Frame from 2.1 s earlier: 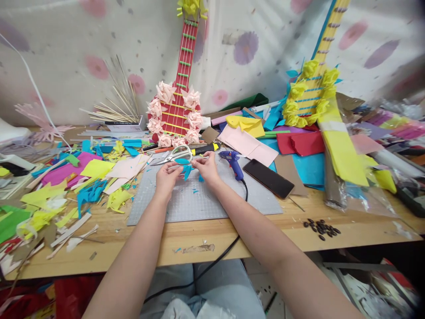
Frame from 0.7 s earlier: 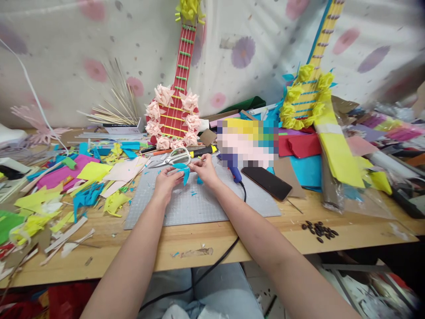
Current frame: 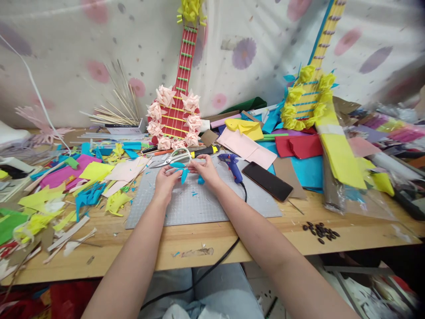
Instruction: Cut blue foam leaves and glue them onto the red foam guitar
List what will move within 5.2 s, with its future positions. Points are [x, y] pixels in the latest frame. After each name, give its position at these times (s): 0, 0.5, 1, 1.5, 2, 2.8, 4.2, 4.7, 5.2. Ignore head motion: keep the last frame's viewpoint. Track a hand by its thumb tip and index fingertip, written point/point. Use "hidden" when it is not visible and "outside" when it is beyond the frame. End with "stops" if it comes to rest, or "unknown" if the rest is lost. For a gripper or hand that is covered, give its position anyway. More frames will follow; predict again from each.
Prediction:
blue foam leaves on stems: [181, 170] [174, 167] [149, 159] [139, 171] [159, 182] [161, 168] [196, 172] [195, 172] [195, 177]
left hand: [184, 170]/[176, 166] [176, 167]/[169, 165] [148, 155]/[144, 152] [142, 172]/[139, 169] [160, 182]/[157, 177] [161, 168]/[157, 166] [174, 172]/[160, 154] [141, 169]/[128, 151] [167, 164]/[165, 149]
right hand: [189, 160]/[198, 158] [197, 160]/[200, 163] [195, 166]/[196, 170] [191, 175]/[189, 174] [179, 170]/[177, 170] [192, 160]/[189, 159] [204, 154]/[203, 157] [202, 155]/[202, 159] [200, 159]/[200, 163]

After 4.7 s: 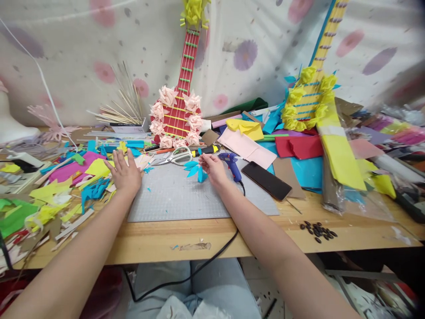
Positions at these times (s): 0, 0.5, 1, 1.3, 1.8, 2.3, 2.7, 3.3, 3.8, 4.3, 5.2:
blue hot glue gun: [232, 163] [232, 163] [232, 163] [232, 163] [232, 163] [232, 163] [232, 163] [229, 157] [209, 164] [205, 165] [204, 165]
blue foam leaves on stems: [196, 170] [196, 175] [194, 175] [194, 177] [188, 177] [172, 172] [170, 172] [174, 173] stops
left hand: [144, 166]/[133, 148] [169, 162]/[167, 148] [174, 155]/[177, 148] [180, 169]/[183, 154] [188, 172]/[180, 164] [169, 168]/[161, 159] [167, 167]/[157, 159] [171, 168]/[161, 161] [175, 170]/[167, 161] stops
right hand: [203, 154]/[202, 158] [201, 158]/[201, 162] [197, 160]/[198, 165] [196, 161]/[197, 166] [195, 160]/[194, 165] [193, 171]/[190, 172] [197, 178]/[192, 167] [222, 163]/[227, 164] [202, 168]/[207, 176] [198, 170]/[201, 174] [197, 171]/[201, 175]

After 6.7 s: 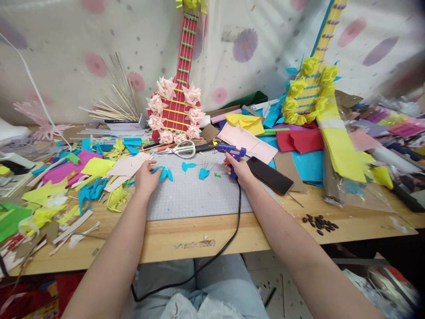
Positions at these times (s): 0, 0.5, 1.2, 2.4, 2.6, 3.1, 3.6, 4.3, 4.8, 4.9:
white-handled scissors: [179, 150] [179, 150] [179, 150] [179, 150] [179, 150] [179, 150] [179, 150] [181, 149] [200, 159] [201, 160]
blue foam leaf sprig: hidden hidden hidden [182, 172] [181, 172] [175, 171] [171, 172] [168, 173] [169, 167] [170, 166]
left hand: [162, 169]/[156, 162] [156, 168]/[154, 158] [187, 175]/[189, 163] [176, 171]/[176, 152] [178, 171]/[176, 152] [183, 173]/[176, 156] [177, 172]/[174, 157] [173, 168]/[166, 163] [173, 163]/[168, 158] [175, 162]/[169, 156]
right hand: [225, 152]/[225, 160] [228, 151]/[228, 159] [228, 156]/[233, 156] [216, 170]/[214, 171] [212, 170]/[209, 169] [190, 171]/[188, 171] [187, 167]/[186, 168] [191, 148]/[188, 146] [195, 161]/[197, 166] [195, 160]/[195, 169]

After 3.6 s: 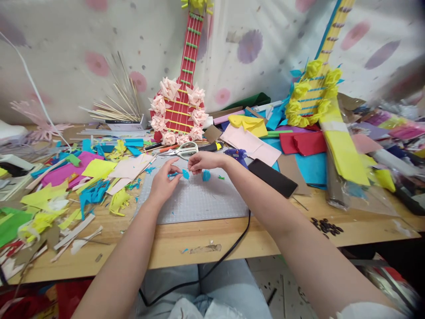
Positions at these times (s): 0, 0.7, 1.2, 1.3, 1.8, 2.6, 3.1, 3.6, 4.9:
white-handled scissors: [182, 151] [184, 150] [205, 162] [206, 163] [201, 166] [201, 163] [202, 164] [216, 165] [223, 165]
blue foam leaf sprig: [175, 175] [172, 176] [173, 169] [175, 168] [180, 170] [181, 166] [180, 166] [185, 173] hidden
left hand: [181, 174]/[178, 159] [177, 170]/[169, 166] [177, 165]/[172, 160] [179, 164]/[173, 159] [184, 166]/[179, 161] [185, 161]/[181, 155] [184, 162]/[177, 156] [189, 169]/[181, 157] [194, 166]/[200, 158]
right hand: [191, 170]/[190, 170] [194, 150]/[191, 148] [200, 164]/[201, 168] [200, 163]/[199, 172] [195, 179]/[198, 176] [200, 173]/[198, 170] [202, 174]/[200, 167] [206, 170]/[213, 169] [216, 164]/[223, 168]

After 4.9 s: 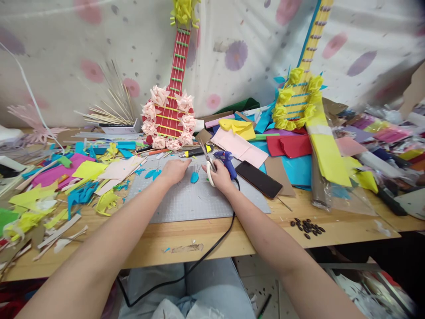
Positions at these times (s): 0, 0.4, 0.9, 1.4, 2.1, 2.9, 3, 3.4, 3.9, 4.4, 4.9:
white-handled scissors: [209, 167] [210, 167] [205, 169] [199, 172] [196, 165] [200, 161] [202, 160] [206, 165] [207, 165] stops
blue foam leaf sprig: hidden [182, 163] [173, 172] [170, 176] [171, 176] [169, 175] [170, 175] [172, 176] [174, 175] [171, 171] hidden
left hand: [183, 168]/[190, 161] [182, 165]/[187, 154] [176, 165]/[171, 156] [177, 167]/[169, 152] [179, 167]/[172, 156] [173, 167]/[165, 156] [171, 171]/[164, 159] [175, 171]/[170, 158] [173, 169]/[177, 159] [198, 179]/[197, 174] [186, 171]/[186, 166]
right hand: [203, 165]/[210, 170] [203, 165]/[211, 170] [195, 170]/[203, 171] [189, 176]/[197, 175] [184, 169]/[194, 172] [189, 161]/[198, 162] [192, 160]/[200, 161] [201, 167]/[206, 168] [203, 165]/[208, 167] [205, 163]/[213, 167] [204, 163]/[213, 167]

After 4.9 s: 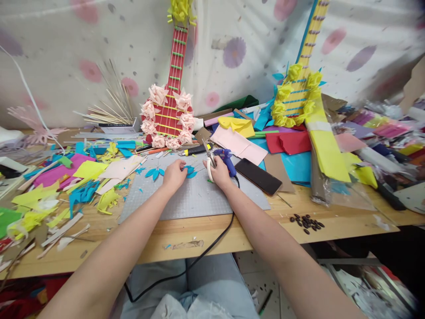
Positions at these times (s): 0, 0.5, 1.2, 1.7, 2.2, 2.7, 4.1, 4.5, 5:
white-handled scissors: [209, 163] [209, 163] [209, 163] [209, 160] [206, 152] [207, 151] [214, 153] [205, 155] [197, 156]
small stack of blue foam leaves: [190, 172] [190, 173] [190, 175] [182, 165] [188, 167] [188, 168] [195, 166] [189, 173] [182, 172]
left hand: [186, 169]/[186, 164] [184, 167]/[186, 164] [188, 177]/[188, 174] [189, 168]/[185, 166] [190, 162]/[191, 165] [187, 164]/[189, 163] [190, 182]/[185, 181] [189, 167]/[186, 168] [184, 165]/[185, 170]
right hand: [204, 161]/[212, 165] [204, 161]/[212, 165] [204, 162]/[211, 165] [200, 162]/[209, 162] [193, 159]/[203, 154] [195, 159]/[203, 153] [206, 160]/[210, 155] [197, 165]/[200, 158] [189, 165]/[196, 158]

